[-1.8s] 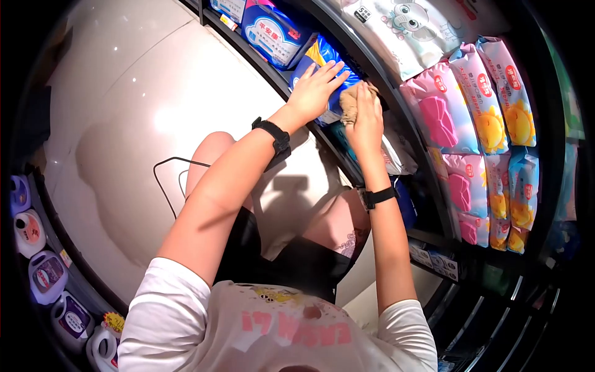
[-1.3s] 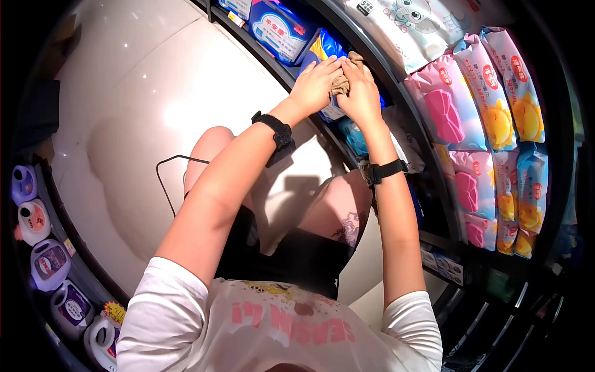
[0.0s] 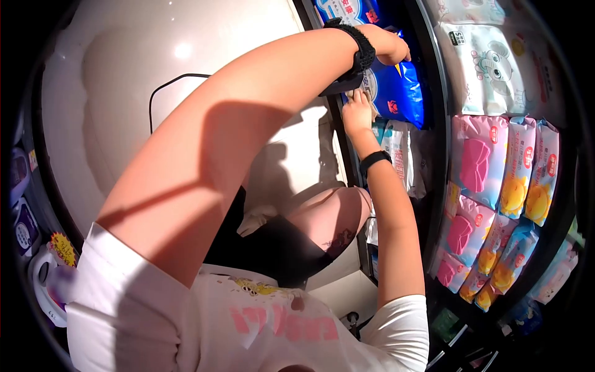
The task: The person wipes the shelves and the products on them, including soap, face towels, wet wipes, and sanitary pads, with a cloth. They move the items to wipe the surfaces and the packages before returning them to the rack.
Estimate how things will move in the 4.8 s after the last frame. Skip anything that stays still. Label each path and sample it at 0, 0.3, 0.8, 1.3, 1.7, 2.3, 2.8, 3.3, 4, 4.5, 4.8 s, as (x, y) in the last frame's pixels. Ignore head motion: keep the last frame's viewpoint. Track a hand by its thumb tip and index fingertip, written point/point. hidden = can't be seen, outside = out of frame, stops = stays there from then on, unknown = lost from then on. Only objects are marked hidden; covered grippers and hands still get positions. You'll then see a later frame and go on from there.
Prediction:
tan cloth: (358, 94) (361, 92) (368, 87) (387, 74) (390, 77) outside outside outside outside outside (326, 13)
blue pack with yellow top: (390, 89) (393, 93) (395, 90) (384, 83) (390, 76) stops
blue pack with pink top: (349, 11) (349, 11) (349, 11) (349, 11) (349, 11) outside (342, 7) (340, 3) (356, 3) (342, 1) (349, 2)
left hand: (389, 58)/(406, 57) (394, 51)/(407, 53) (389, 56)/(405, 55) (376, 39)/(401, 41) outside outside outside outside outside outside outside
right hand: (348, 103)/(351, 97) (355, 63)/(358, 50) (367, 93)/(369, 85) (383, 95)/(382, 70) (385, 95)/(385, 68) outside outside (358, 4)/outside outside (358, 6)/outside (330, 21)/(328, 17)

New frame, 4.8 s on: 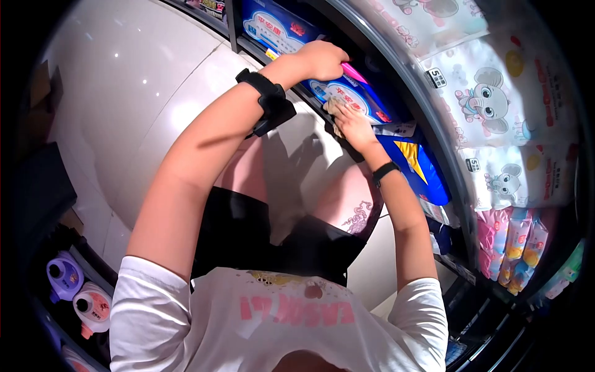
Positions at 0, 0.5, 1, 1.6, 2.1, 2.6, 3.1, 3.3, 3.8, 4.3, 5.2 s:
tan cloth: (334, 112) (361, 73) (357, 70) (352, 67) (349, 91) (350, 114) (289, 104) (228, 95) (327, 38) hidden hidden
blue pack with pink top: (351, 96) (349, 92) (349, 93) (347, 95) (358, 91) (342, 81) stops
blue pack with cloud label: (279, 30) (279, 30) (279, 30) (279, 30) (279, 30) (279, 30) (279, 30) (279, 30) (291, 33) (280, 39) (295, 44)
left hand: (335, 65)/(343, 57) (326, 80)/(345, 66) (328, 92)/(351, 68) (323, 82)/(341, 71) (318, 64)/(332, 51) (352, 101)/(353, 106) (284, 106)/(287, 102) (230, 94)/(244, 72) (252, 16)/outside (242, 6)/(246, 6) (254, 3)/(257, 5)
right hand: (343, 122)/(338, 114) (361, 71)/(365, 65) (389, 86)/(397, 73) (347, 67)/(356, 62) (346, 100)/(349, 80) (369, 98)/(351, 93) (309, 108)/(310, 87) (230, 121)/(228, 76) (326, 33)/(329, 23) outside/(272, 4) (297, 8)/(308, 6)

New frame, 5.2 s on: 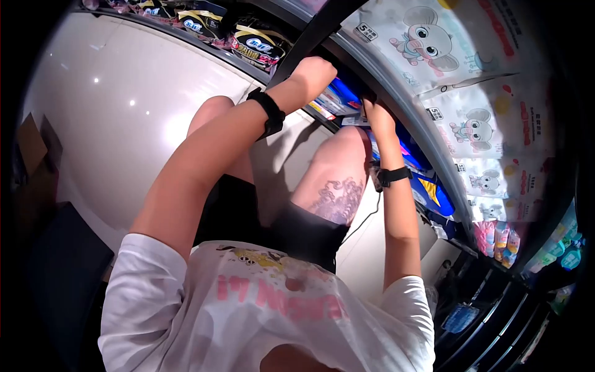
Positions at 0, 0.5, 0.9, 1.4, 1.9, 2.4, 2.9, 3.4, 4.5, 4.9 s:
tan cloth: hidden (331, 108) (312, 97) (320, 102) (331, 107) (335, 107) (342, 106) (352, 104) (349, 100) (345, 100)
blue pack with cloud label: (337, 95) (340, 93) (349, 92) (342, 92) (341, 93) (345, 95) (330, 95) (335, 98) (317, 83) (317, 83)
left hand: (319, 74)/(321, 74) (329, 67)/(331, 65) (329, 65)/(331, 62) (329, 63)/(330, 61) (328, 65)/(330, 64) (328, 67)/(329, 63) (328, 67)/(329, 66) (325, 75)/(323, 74) (237, 42)/(256, 30) (254, 25)/(267, 15)
right hand: (364, 89)/(371, 84) (330, 116)/(331, 111) (315, 100)/(314, 94) (321, 109)/(323, 104) (327, 115)/(329, 111) (305, 98)/(302, 86) (356, 116)/(348, 97) (361, 115)/(361, 94) (352, 84)/(364, 80) (350, 84)/(357, 81)

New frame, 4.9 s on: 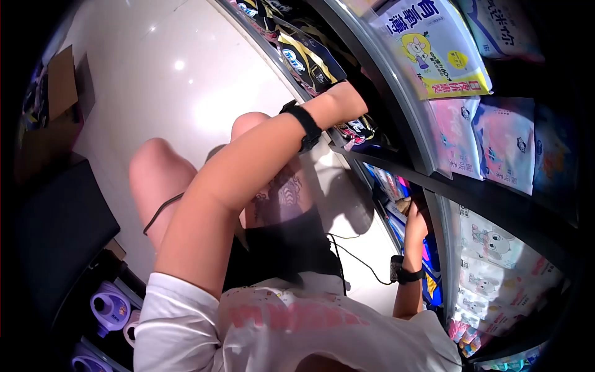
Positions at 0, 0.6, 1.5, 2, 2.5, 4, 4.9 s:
tan cloth: (404, 206) (402, 199) (343, 118) (345, 124) (346, 128) (294, 85) (240, 51)
left hand: (359, 97)/(376, 90) (381, 101)/(391, 92) (366, 102)/(365, 98) (365, 106)/(363, 102) (366, 118)/(354, 107) (293, 57)/(317, 49) (177, 44)/(187, 35)
right hand: (415, 195)/(422, 191) (414, 189)/(422, 191) (342, 123)/(360, 111) (339, 134)/(346, 120) (349, 140)/(355, 122) (299, 88)/(301, 77) (239, 53)/(253, 35)

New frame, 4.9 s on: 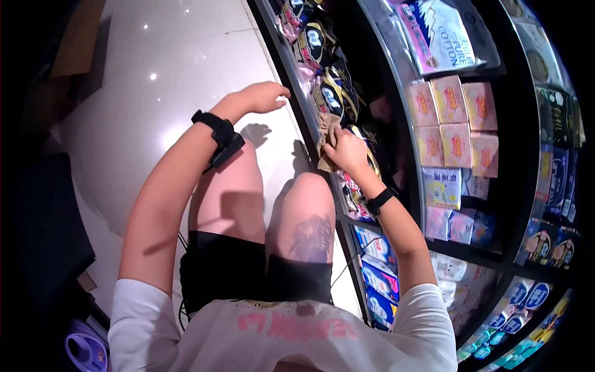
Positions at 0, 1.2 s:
tan cloth: (328, 138) (344, 95)
left hand: (285, 100)/(288, 94) (346, 114)/(337, 95)
right hand: (329, 140)/(343, 130) (340, 114)/(341, 110)

